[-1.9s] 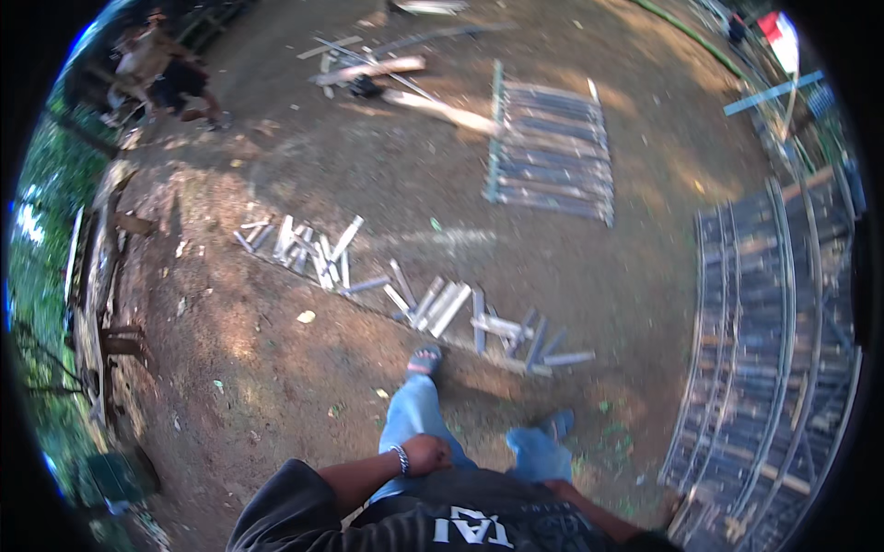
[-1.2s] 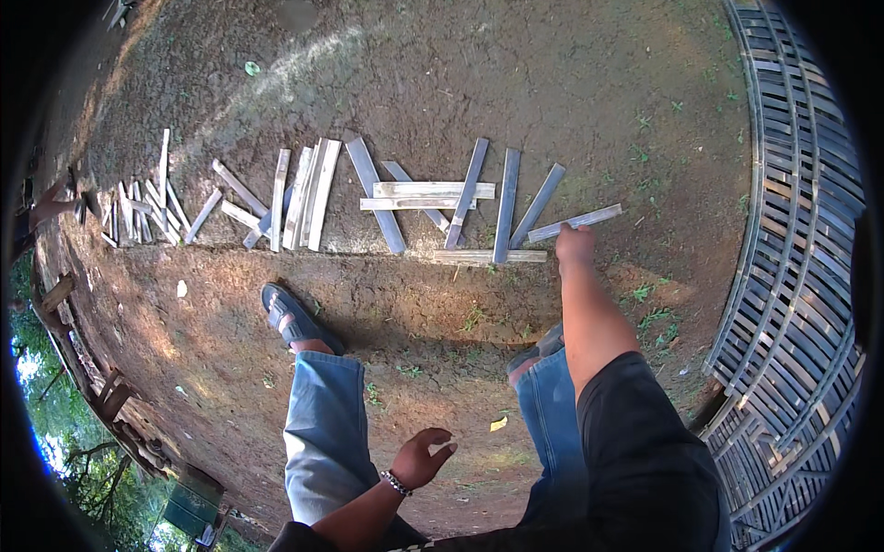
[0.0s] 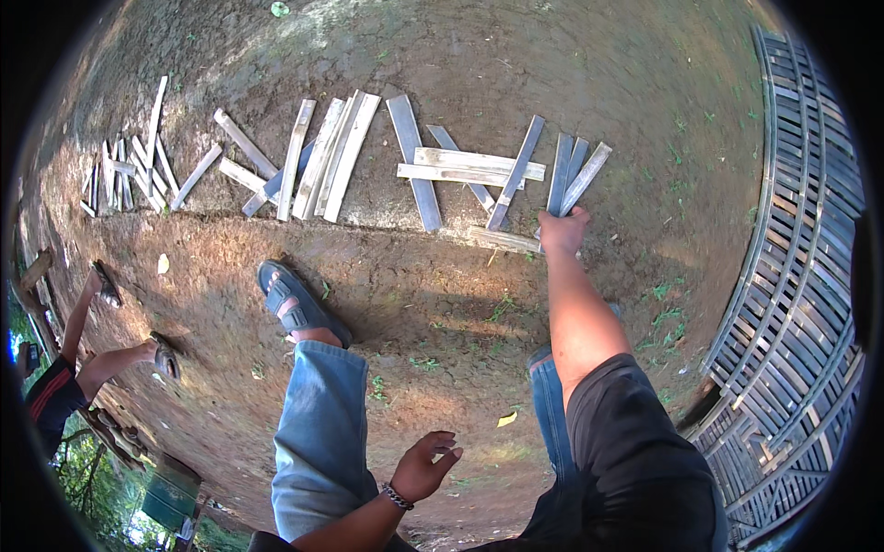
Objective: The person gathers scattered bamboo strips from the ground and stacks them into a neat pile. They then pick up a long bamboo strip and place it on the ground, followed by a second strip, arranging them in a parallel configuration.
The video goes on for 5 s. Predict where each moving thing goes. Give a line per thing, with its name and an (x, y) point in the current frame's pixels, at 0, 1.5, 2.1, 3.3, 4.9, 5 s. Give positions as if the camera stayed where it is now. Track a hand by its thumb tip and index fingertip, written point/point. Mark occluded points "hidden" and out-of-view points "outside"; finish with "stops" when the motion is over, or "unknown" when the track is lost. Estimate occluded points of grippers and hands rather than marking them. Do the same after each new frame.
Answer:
bundle of bamboo strips: (570, 179) (511, 198) (528, 121) (454, 150) (303, 143) (282, 144)
left hand: (459, 453)/(451, 438) (438, 429)/(432, 414) (388, 428)/(385, 414) (395, 450)/(392, 437) (301, 174)/(297, 169) (284, 175)/(281, 172)
right hand: (542, 212)/(575, 211) (498, 241)/(510, 228) (499, 135)/(529, 137) (447, 186)/(474, 173) (306, 173)/(326, 148) (291, 176)/(304, 152)

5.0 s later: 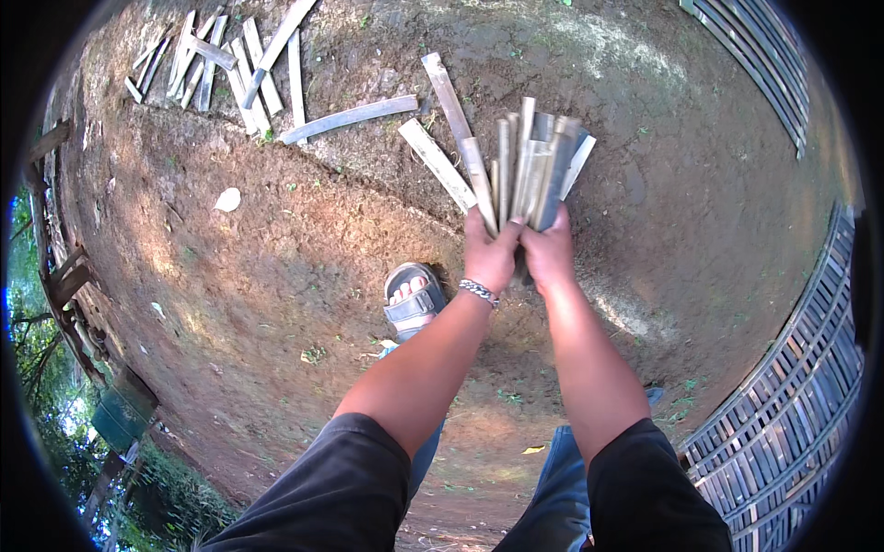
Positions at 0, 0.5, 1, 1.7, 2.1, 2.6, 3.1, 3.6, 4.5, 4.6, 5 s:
bundle of bamboo strips: (526, 182) (563, 183) (447, 147) (476, 159) (488, 217) (491, 204) (503, 180) (359, 107) (304, 22) (306, 31) (317, 59)
left hand: (517, 219)/(499, 204) (553, 210)/(517, 190) (474, 179)/(439, 173) (491, 190)/(455, 181) (503, 258)/(460, 234) (506, 246)/(491, 223) (501, 216)/(483, 191) (325, 137)/(329, 108) (284, 39)/(294, 29) (285, 55)/(293, 43) (309, 79)/(308, 69)
right hand: (518, 220)/(534, 198) (537, 208)/(556, 194) (461, 184)/(482, 149) (482, 189)/(488, 174) (483, 259)/(485, 233) (490, 245)/(505, 210) (484, 211)/(503, 191) (332, 141)/(362, 125) (286, 50)/(322, 26) (291, 63)/(330, 39) (302, 94)/(341, 63)

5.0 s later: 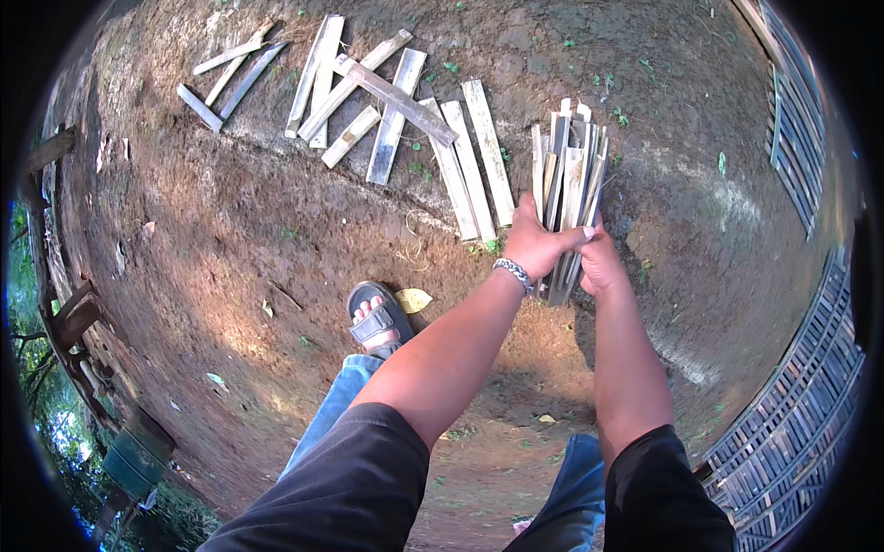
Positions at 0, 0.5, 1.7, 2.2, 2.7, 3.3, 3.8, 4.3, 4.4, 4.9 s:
bundle of bamboo strips: (566, 193) (542, 189) (456, 165) (499, 301) (406, 259) (355, 204) (349, 179) (404, 135) (405, 134) (359, 77)
left hand: (585, 231)/(546, 194) (565, 230)/(517, 196) (481, 186)/(443, 178) (516, 347)/(473, 313) (425, 347)/(379, 269) (317, 227)/(362, 209) (321, 193)/(353, 196) (387, 146)/(369, 142) (389, 149)/(366, 144) (343, 101)/(330, 87)
right hand: (556, 232)/(573, 196) (536, 232)/(551, 190) (457, 201)/(473, 163) (496, 353)/(524, 297) (385, 344)/(434, 278) (370, 249)/(392, 167) (339, 232)/(384, 167) (381, 178)/(432, 145) (379, 175)/(433, 143) (333, 113)/(381, 92)

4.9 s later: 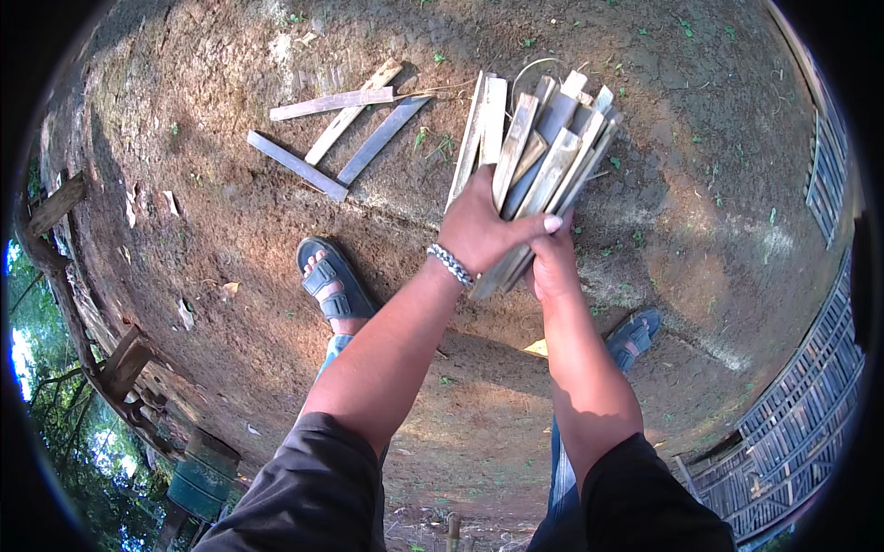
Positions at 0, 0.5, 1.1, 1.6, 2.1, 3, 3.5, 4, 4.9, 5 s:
bundle of bamboo strips: (539, 177) (512, 157) (491, 156) (387, 145) (386, 131) (392, 129) (393, 129) (415, 129) (319, 226) (320, 221)
short grey bamboo strip: (297, 166) (297, 166) (297, 166) (297, 166) (297, 166) (297, 166) (297, 166) (306, 247) (399, 136) (399, 136)
left hand: (551, 225)/(493, 172) (528, 189)/(464, 164) (501, 191)/(464, 163) (378, 164)/(360, 125) (379, 150)/(350, 127) (383, 133)/(373, 140) (389, 134)/(349, 141) (394, 134)/(398, 154) (319, 250)/(346, 229) (323, 248)/(341, 229)
right hand: (521, 219)/(548, 185) (505, 201)/(527, 162) (491, 206)/(510, 157) (365, 182)/(410, 152) (365, 165)/(404, 142) (372, 168)/(415, 135) (372, 167)/(415, 131) (411, 173)/(442, 140) (330, 252)/(329, 188) (332, 253)/(338, 186)

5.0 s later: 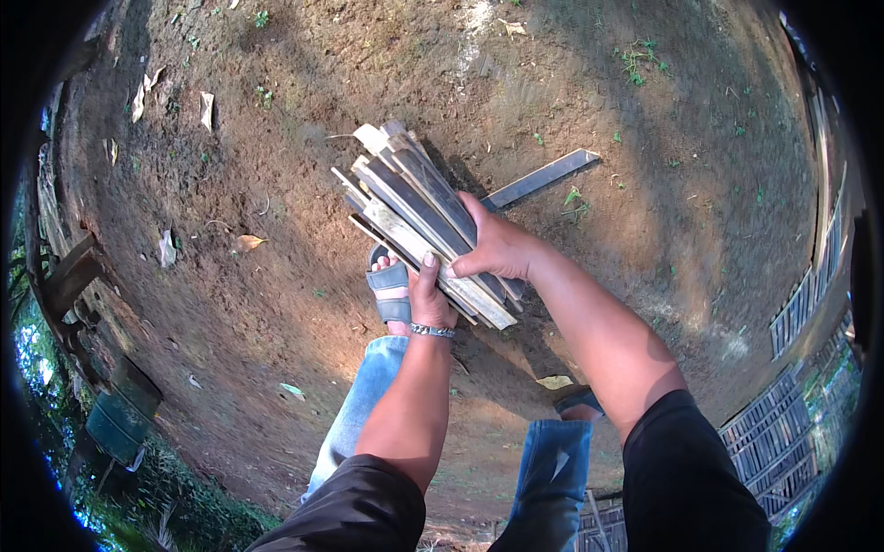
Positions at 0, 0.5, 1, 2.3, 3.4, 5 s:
bundle of bamboo strips: (428, 224) (446, 211) (561, 227) (704, 486) hidden hidden
left hand: (427, 255)/(433, 233) (438, 230)/(450, 216) (552, 255)/(531, 200) outside/(669, 495) unknown
right hand: (455, 274)/(459, 194) (468, 254)/(476, 181) (536, 267)/(559, 228) outside/(713, 472) unknown

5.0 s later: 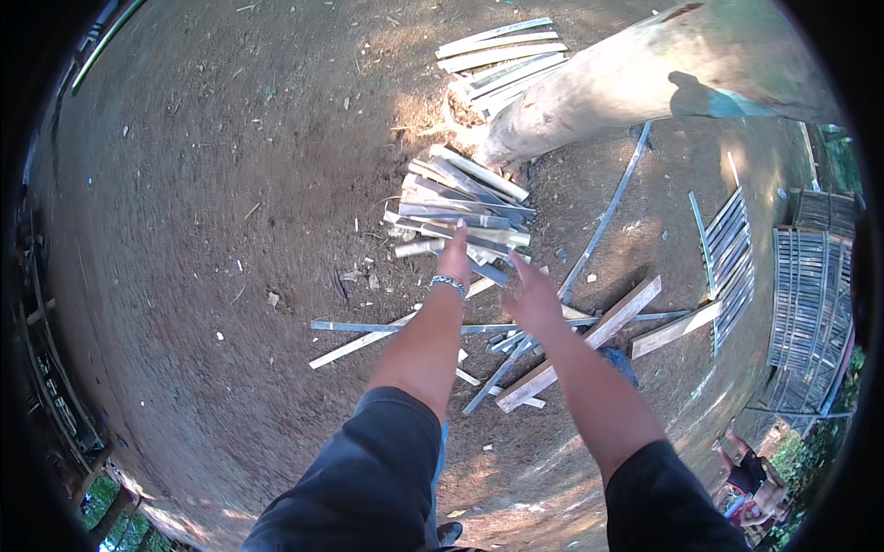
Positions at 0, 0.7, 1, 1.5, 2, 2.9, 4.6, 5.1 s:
left hand: (462, 221)/(463, 227) (345, 441)/(336, 418) (304, 470)/(295, 441) outside/(470, 549) (369, 493)/(388, 471) (430, 503)/(421, 485) (426, 544)/(412, 532) (420, 547)/(415, 529)
right hand: (508, 292)/(516, 249) (488, 527)/(492, 501) outside/(498, 547) outside outside outside unknown

